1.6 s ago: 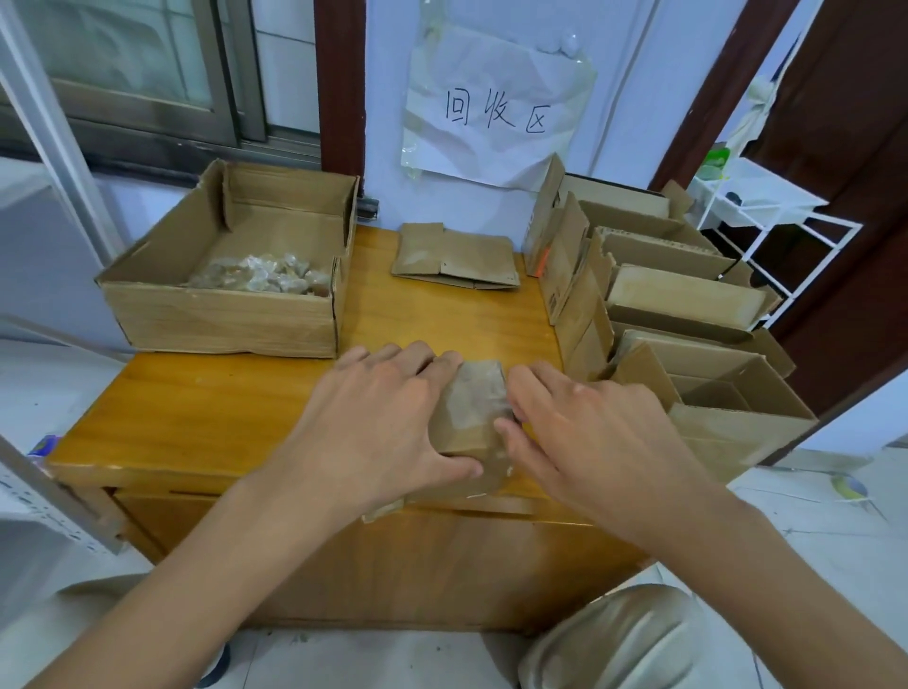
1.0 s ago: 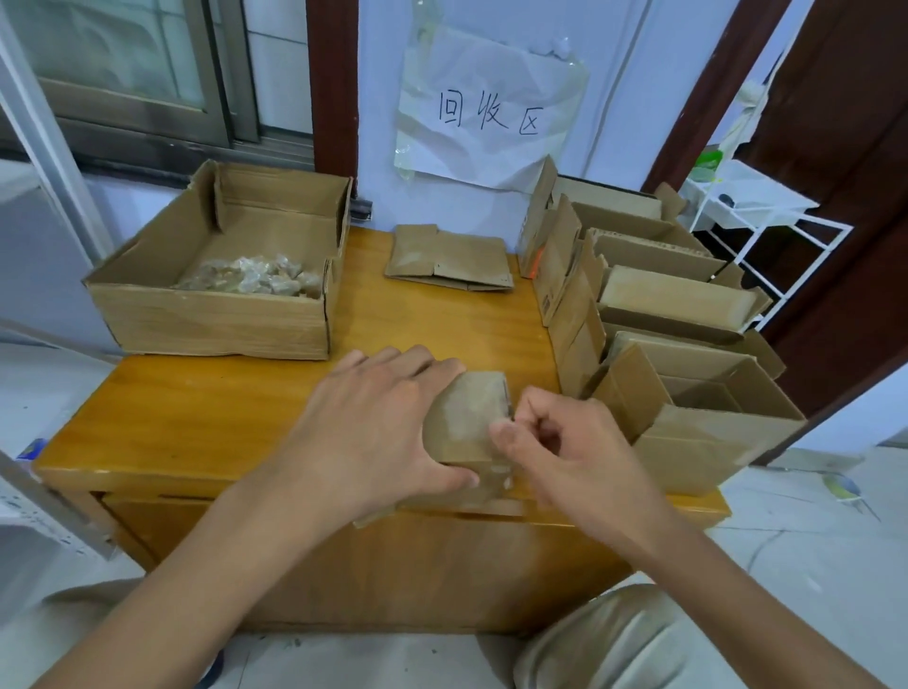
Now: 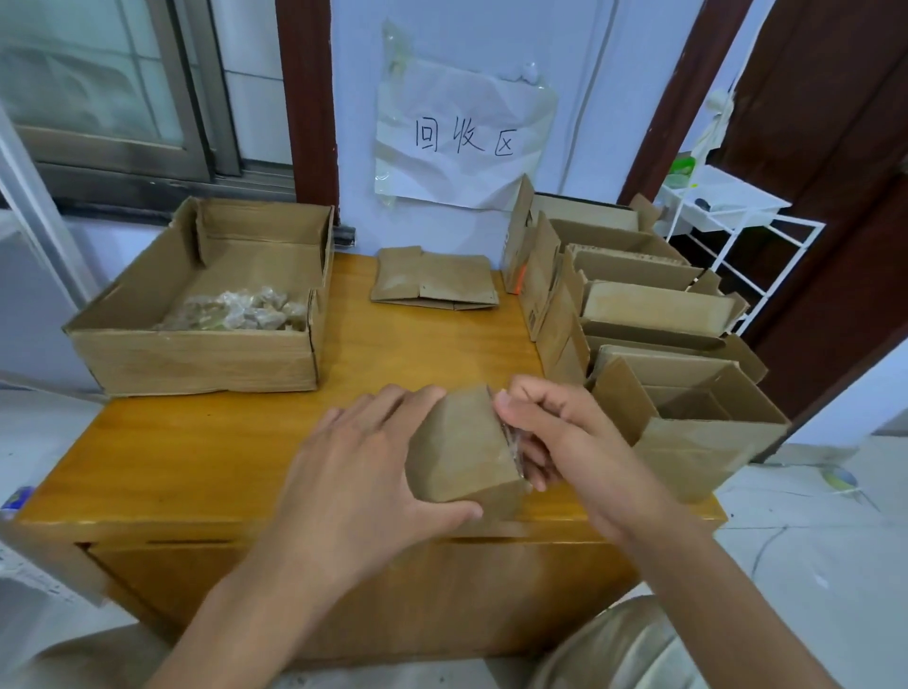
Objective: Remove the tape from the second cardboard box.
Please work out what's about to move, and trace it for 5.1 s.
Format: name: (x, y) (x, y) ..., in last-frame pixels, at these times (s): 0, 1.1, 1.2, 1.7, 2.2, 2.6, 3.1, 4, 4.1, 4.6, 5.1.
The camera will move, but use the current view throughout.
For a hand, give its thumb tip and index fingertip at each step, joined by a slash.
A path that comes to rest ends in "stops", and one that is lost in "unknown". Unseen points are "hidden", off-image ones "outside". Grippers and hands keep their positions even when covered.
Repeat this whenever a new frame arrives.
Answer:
small brown cardboard box: (454, 457) (509, 535) (508, 544) (523, 556) (506, 468) (430, 415) (435, 423) (448, 439) (449, 436) (440, 439) (434, 442)
strip of clear packing tape: (508, 433) (479, 462) (478, 472) (470, 490) (437, 428) (393, 385) (395, 391) (408, 382) (409, 387) (390, 398) (373, 405)
left hand: (494, 495)/(446, 368) (462, 421)/(434, 442) (456, 434)/(424, 455) (433, 480)/(449, 478) (421, 457)/(431, 481) (387, 427)/(398, 443) (385, 433)/(387, 457) (421, 391)/(400, 450) (410, 411)/(403, 446) (402, 425)/(327, 446) (373, 400)/(333, 426)
right hand: (497, 397)/(529, 443) (475, 405)/(488, 425) (471, 417)/(483, 437) (463, 435)/(487, 452) (420, 386)/(435, 380) (407, 454)/(428, 322) (432, 459)/(429, 347) (447, 444)/(436, 356) (446, 442)/(436, 352) (446, 443)/(434, 355) (439, 448)/(430, 356)

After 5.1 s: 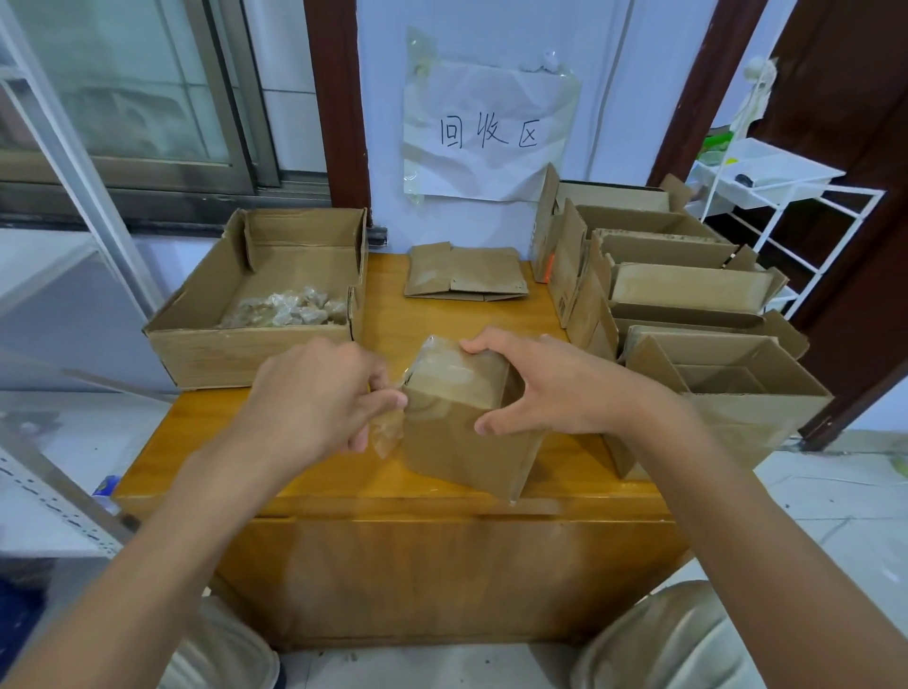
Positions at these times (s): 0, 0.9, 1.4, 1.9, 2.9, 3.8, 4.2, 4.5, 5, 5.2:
small brown cardboard box: (468, 420) (464, 414) (477, 431) (464, 433) (473, 429) (461, 430) (470, 439) (470, 452) (458, 453) (463, 463)
strip of clear packing tape: (411, 386) (484, 358) (505, 376) (507, 381) (515, 377) (506, 380) (520, 398) (522, 406) (526, 439) (535, 443)
left hand: (411, 382)/(376, 407) (482, 414)/(454, 354) (510, 448)/(477, 373) (502, 443)/(472, 369) (508, 442)/(475, 367) (495, 464)/(467, 380) (509, 515)/(464, 415) (508, 515)/(446, 390) (484, 438)/(450, 363) (512, 431)/(480, 364)
right hand: (474, 425)/(462, 341) (491, 399)/(485, 368) (520, 417)/(522, 389) (515, 415)/(513, 396) (536, 413)/(516, 354) (502, 367)/(523, 423) (515, 373)/(521, 417) (519, 375)/(525, 427) (516, 422)/(527, 457) (526, 413)/(534, 448)

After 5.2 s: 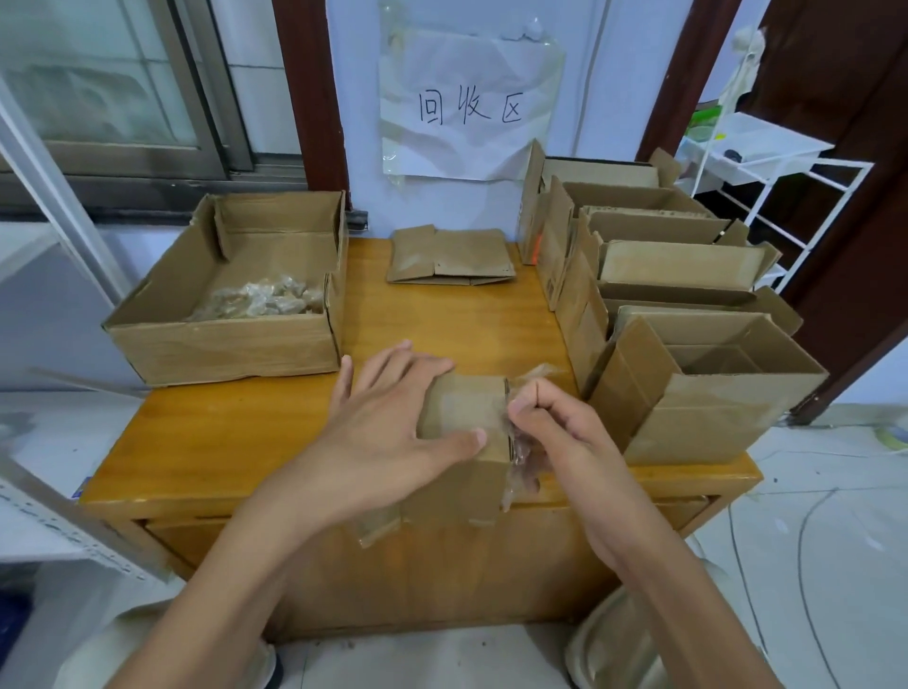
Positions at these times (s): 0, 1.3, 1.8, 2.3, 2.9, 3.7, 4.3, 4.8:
small brown cardboard box: (447, 457) (456, 455) (464, 437) (465, 439) (469, 442) (473, 438) (472, 432) (482, 484)
strip of clear packing tape: (522, 433) (502, 386) (497, 382) (507, 394) (519, 382) (540, 377) (545, 414) (531, 421)
left hand: (497, 422)/(463, 352) (501, 421)/(473, 352) (512, 452)/(468, 347) (511, 449)/(471, 347) (515, 451)/(472, 347) (519, 456)/(472, 353) (514, 483)/(469, 373) (552, 529)/(501, 385)
right hand: (512, 402)/(522, 438) (507, 405)/(529, 404) (503, 391)/(516, 401) (488, 405)/(497, 396) (482, 399)/(494, 373) (500, 363)/(543, 341) (553, 388)/(516, 402) (501, 441)/(502, 444)

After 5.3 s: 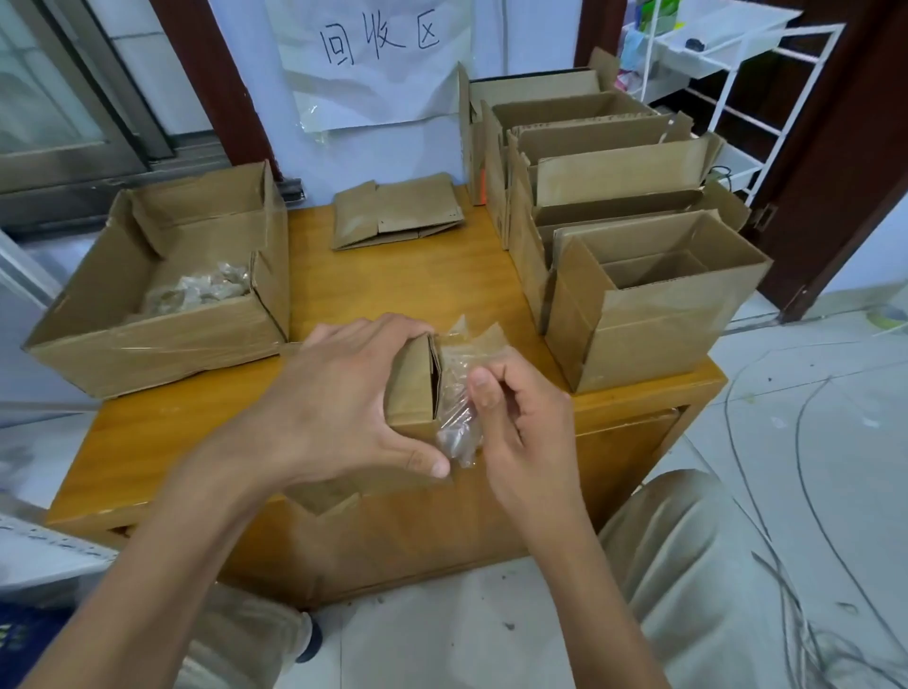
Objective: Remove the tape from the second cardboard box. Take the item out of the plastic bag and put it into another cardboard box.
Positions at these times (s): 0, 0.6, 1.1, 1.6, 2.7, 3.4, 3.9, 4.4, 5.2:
small brown cardboard box: (397, 419) (391, 415) (349, 405) (333, 411) (354, 300) stops
strip of clear packing tape: (461, 391) (465, 379) (474, 355) (482, 297) (372, 355) (353, 369) (357, 400) (348, 443) (372, 429)
left hand: (467, 491)/(443, 332) (440, 477)/(427, 333) (373, 468)/(314, 334) (321, 447)/(286, 342) (313, 335)/(396, 337) (371, 363)/(396, 359) (361, 379)/(381, 386) (367, 386)/(387, 419) (386, 441)/(366, 411)
right hand: (477, 367)/(478, 405) (465, 354)/(455, 387) (504, 335)/(473, 344) (546, 264)/(513, 269) (409, 283)/(390, 274) (395, 363)/(388, 348) (389, 376)/(391, 359) (359, 441)/(321, 314) (380, 408)/(366, 366)

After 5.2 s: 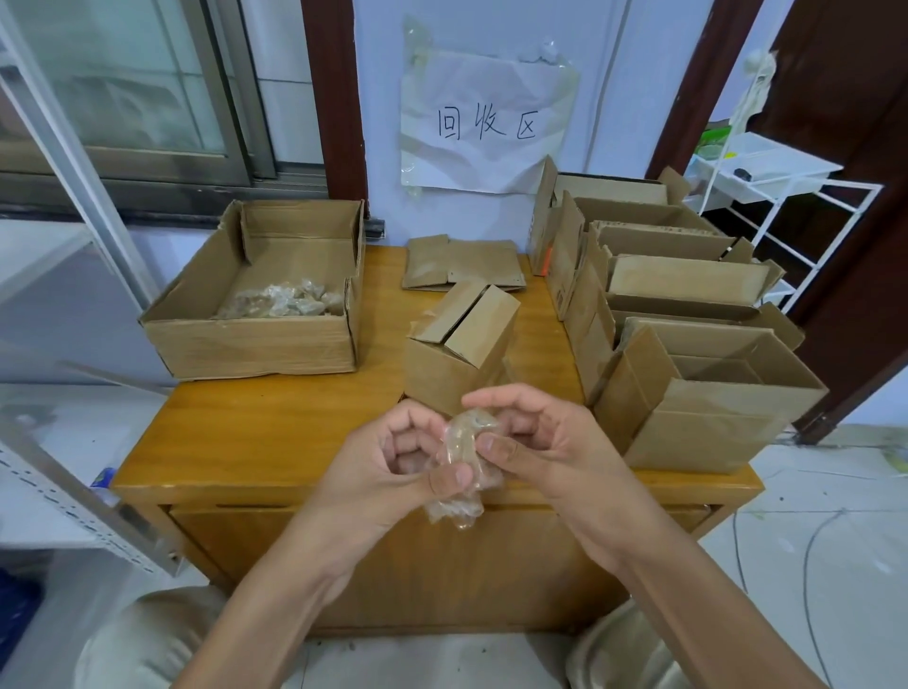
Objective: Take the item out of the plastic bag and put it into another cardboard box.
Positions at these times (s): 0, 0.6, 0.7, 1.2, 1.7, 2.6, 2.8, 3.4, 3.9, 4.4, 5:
strip of clear packing tape: (463, 462) (446, 446) (452, 440) (467, 444) (491, 413) (478, 437) (468, 446) (455, 427) (469, 431) (466, 433) (477, 478)
left hand: (476, 476)/(455, 445) (463, 448)/(430, 465) (474, 457)/(453, 445) (458, 426)/(464, 441) (445, 440)/(448, 474) (489, 449)/(484, 399) (479, 467)/(488, 419) (465, 431)/(455, 421) (467, 444)/(471, 425) (472, 437)/(472, 425) (470, 478)/(479, 480)
right hand: (477, 444)/(465, 404) (442, 486)/(450, 410) (449, 478)/(451, 405) (479, 454)/(479, 395) (520, 424)/(511, 352) (494, 438)/(479, 373) (487, 440)/(494, 432) (452, 449)/(457, 435) (484, 427)/(484, 448) (476, 438)/(476, 444) (497, 443)/(468, 456)

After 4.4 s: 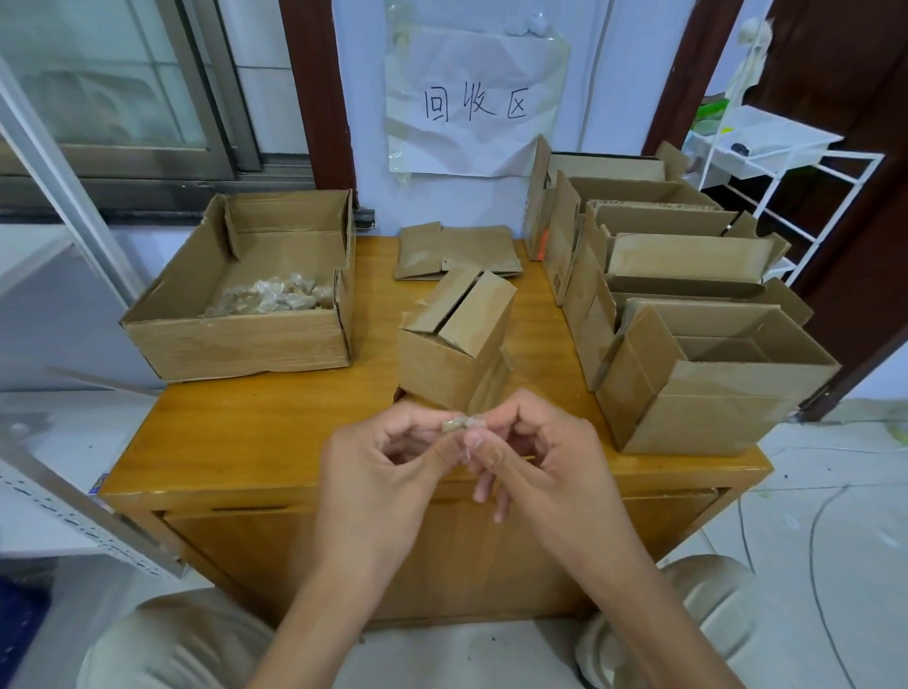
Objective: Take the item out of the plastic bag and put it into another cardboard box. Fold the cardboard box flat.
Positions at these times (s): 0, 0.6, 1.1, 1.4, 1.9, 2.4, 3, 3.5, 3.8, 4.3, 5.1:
small brown cardboard box: (455, 338) (455, 338) (455, 338) (455, 338) (455, 338) (455, 338) (455, 338) (455, 338) (448, 350) (460, 393) (459, 388)
strip of clear packing tape: (463, 426) (476, 473) (454, 459) (437, 461) (336, 384) hidden hidden hidden hidden hidden hidden
left hand: (470, 430)/(469, 418) (469, 473)/(478, 474) (445, 444)/(455, 481) (427, 436)/(453, 473) (319, 361)/(343, 384) (245, 348)/(225, 292) (248, 358)/(238, 306) (241, 364)/(244, 323) (423, 305)/(441, 297) (455, 319)/(414, 360) (407, 354)/(403, 327)
right hand: (473, 430)/(474, 437) (496, 435)/(466, 450) (468, 452)/(458, 445) (448, 431)/(434, 435) (334, 343)/(327, 373) (268, 241)/(281, 261) (269, 299)/(272, 309) (385, 248)/(382, 239) (444, 313)/(491, 295) (445, 352)/(472, 319) (507, 367)/(502, 340)

